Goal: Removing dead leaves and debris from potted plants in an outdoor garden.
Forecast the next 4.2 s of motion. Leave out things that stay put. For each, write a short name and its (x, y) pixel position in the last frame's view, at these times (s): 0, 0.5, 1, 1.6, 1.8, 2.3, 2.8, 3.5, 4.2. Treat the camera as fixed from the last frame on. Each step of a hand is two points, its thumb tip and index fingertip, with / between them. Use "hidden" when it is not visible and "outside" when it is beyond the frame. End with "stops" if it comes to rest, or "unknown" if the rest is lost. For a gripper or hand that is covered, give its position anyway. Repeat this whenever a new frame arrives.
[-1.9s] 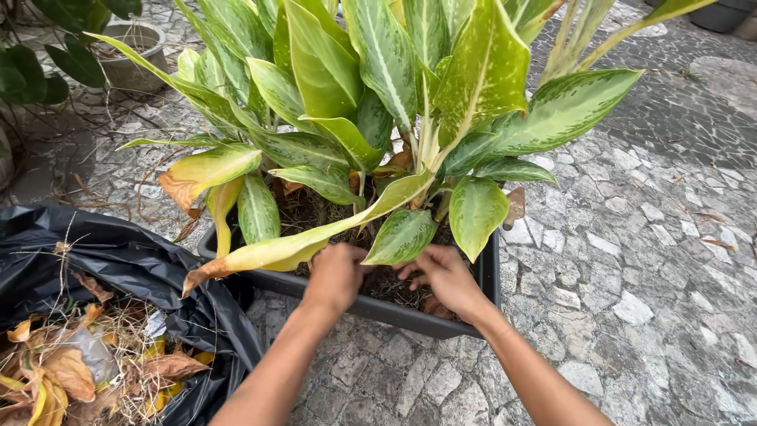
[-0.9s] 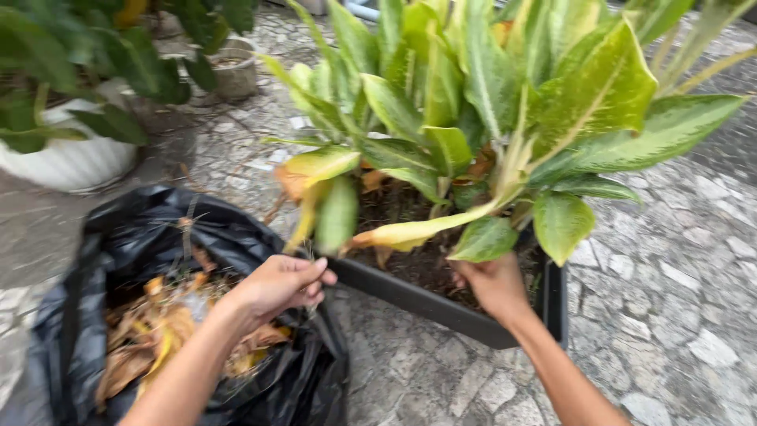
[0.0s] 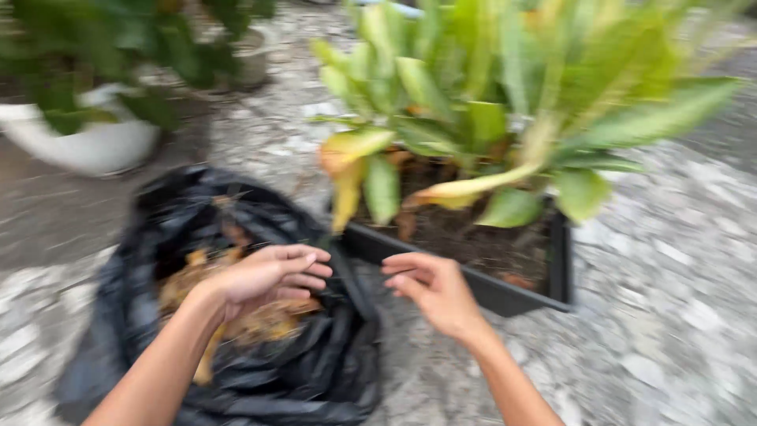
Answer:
reddish-brown dead leaf: (517, 282) (517, 282) (519, 270) (583, 230) (520, 256) (264, 273) hidden hidden hidden
left hand: (313, 256)/(327, 258) (479, 245)/(486, 247) (479, 241)/(486, 245) (428, 246)/(443, 251) (404, 270)/(421, 276) (206, 281)/(213, 279) (257, 265)/(266, 261) (474, 251)/(483, 250) (478, 231)/(488, 221)
right hand: (400, 283)/(388, 265) (534, 280)/(523, 256) (536, 274)/(515, 268) (581, 234)/(573, 229) (523, 257)/(515, 253) (295, 266)/(284, 239) (374, 287)/(358, 277) (555, 259)/(554, 228) (553, 249)/(541, 248)

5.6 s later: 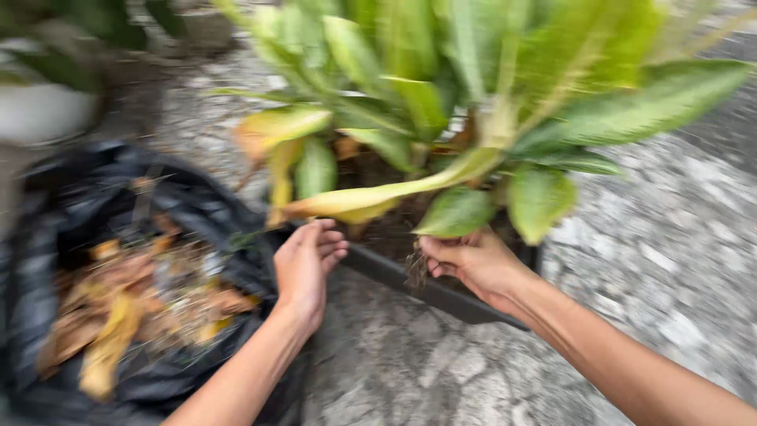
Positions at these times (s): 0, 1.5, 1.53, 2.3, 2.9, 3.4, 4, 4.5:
left hand: (319, 225)/(335, 228) (379, 227)/(390, 226) (380, 227)/(391, 226) (374, 229)/(387, 227) (273, 223)/(286, 220) (71, 271)/(61, 274) (423, 239)/(432, 240) (413, 238)/(423, 228)
right hand: (427, 243)/(424, 243) (444, 242)/(443, 232) (447, 237)/(444, 239) (439, 243)/(439, 248) (384, 268)/(380, 270) (234, 267)/(231, 244) (488, 301)/(475, 267) (465, 275)/(449, 267)

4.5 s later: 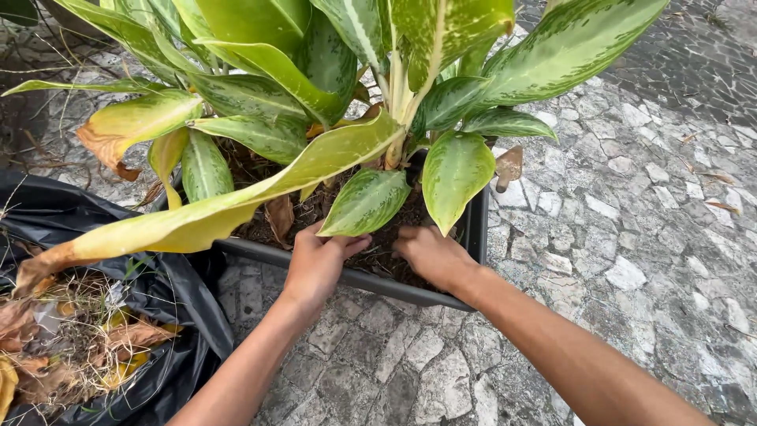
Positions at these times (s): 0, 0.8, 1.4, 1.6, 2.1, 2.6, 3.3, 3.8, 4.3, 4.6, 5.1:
short grey dried stem: hidden hidden hidden hidden hidden hidden hidden (391, 245) (415, 232) (420, 226) (413, 227)
left hand: (348, 231)/(359, 217) (383, 265)/(383, 245) (360, 212)/(363, 232) (348, 227)/(344, 223) (62, 305)/(59, 280) (173, 305)/(190, 294) (374, 235)/(380, 219) (375, 224)/(374, 213) (356, 225)/(361, 204) (367, 229)/(369, 208) (368, 228)/(373, 207)
right hand: (415, 258)/(398, 252) (438, 229)/(434, 232) (452, 224)/(445, 226) (444, 224)/(436, 229) (151, 277)/(146, 288) (259, 277)/(246, 269) (412, 274)/(380, 259) (408, 257)/(402, 256) (415, 227)/(413, 235) (420, 220)/(418, 227) (416, 217)/(410, 225)

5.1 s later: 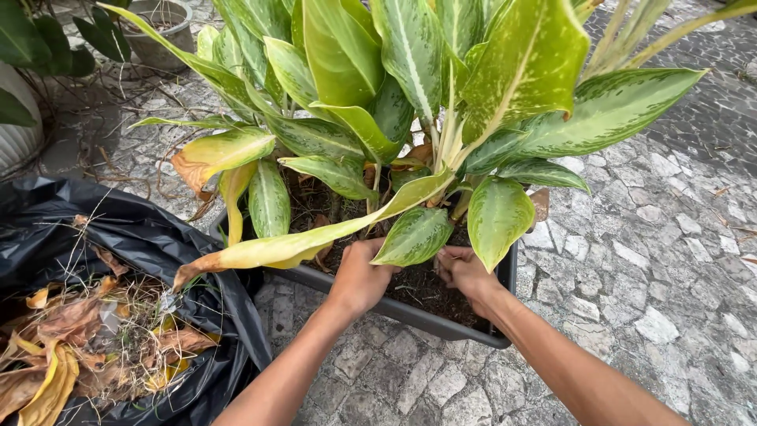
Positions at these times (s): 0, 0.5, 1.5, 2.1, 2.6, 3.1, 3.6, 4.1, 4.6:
short grey dried stem: (436, 263) (445, 260) hidden hidden (99, 357) stops
thin pale root strand: hidden hidden hidden hidden hidden hidden (463, 253) (274, 272) hidden
left hand: (395, 262)/(400, 241) (392, 259)/(398, 247) outside (397, 275)/(403, 282) (403, 258)/(406, 255) (393, 250)/(401, 241) (435, 260)/(443, 236) (259, 287)/(273, 285) (176, 287)/(188, 280)
right hand: (439, 254)/(433, 261) (452, 256)/(445, 261) (177, 282)/(174, 291) (516, 272)/(505, 257) (483, 269)/(481, 264) (487, 249)/(475, 236) (471, 244)/(467, 232) (288, 278)/(285, 284) (268, 292)/(258, 281)

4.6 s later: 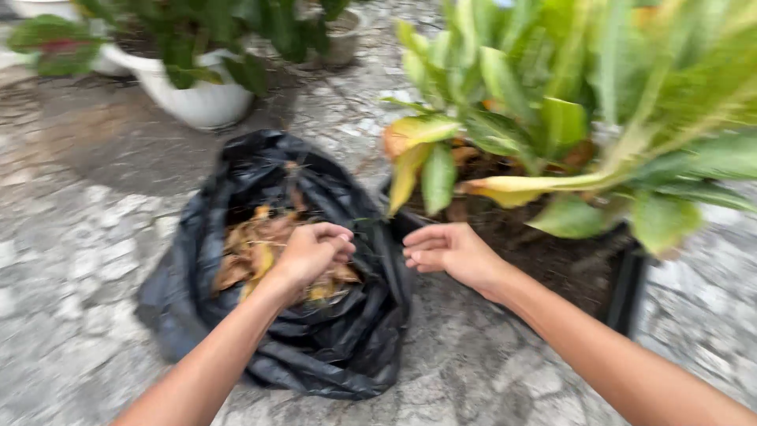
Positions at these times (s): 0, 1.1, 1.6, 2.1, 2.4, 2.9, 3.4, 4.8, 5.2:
dark rectangular planter with leafy plant: (520, 207) (520, 207) (520, 207) (520, 207) (520, 207) (518, 216) (512, 222) (496, 218) (496, 218)
left hand: (344, 234)/(349, 232) (518, 237)/(520, 229) (446, 221)/(459, 225) (287, 213)/(295, 216) (378, 235)/(385, 239) (497, 268)/(466, 264) (440, 241)/(423, 225) (395, 241)/(402, 241) (409, 238)/(418, 244)
right hand: (416, 255)/(406, 245) (537, 292)/(527, 286) (545, 265)/(538, 264) (367, 240)/(364, 236) (461, 259)/(451, 261) (585, 339)/(587, 341) (512, 354)/(493, 330) (433, 246)/(431, 260) (474, 263)/(468, 261)

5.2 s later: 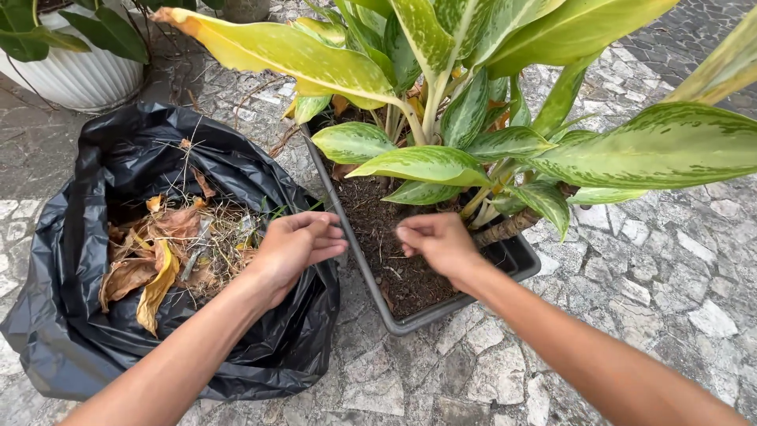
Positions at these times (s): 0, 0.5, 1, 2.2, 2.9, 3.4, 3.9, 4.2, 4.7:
small brown debris scrap: (396, 233) (296, 213) hidden hidden hidden hidden hidden hidden hidden
small tuft of dry rootlets: hidden hidden hidden (369, 224) (318, 268) hidden hidden hidden hidden
left hand: (323, 216)/(337, 221) (220, 206)/(242, 210) (274, 259)/(284, 245) (324, 243)/(341, 243) (206, 236)/(227, 237) (216, 243)/(246, 238) (324, 242)/(345, 242) (306, 244)/(328, 246) (301, 243)/(323, 248)
right hand: (400, 234)/(396, 231) (304, 209)/(301, 217) (378, 234)/(360, 225) (383, 234)/(365, 224) (310, 245)/(303, 238) (316, 196)/(303, 195) (383, 258)/(352, 217) (382, 240)/(360, 234) (385, 236)/(382, 233)

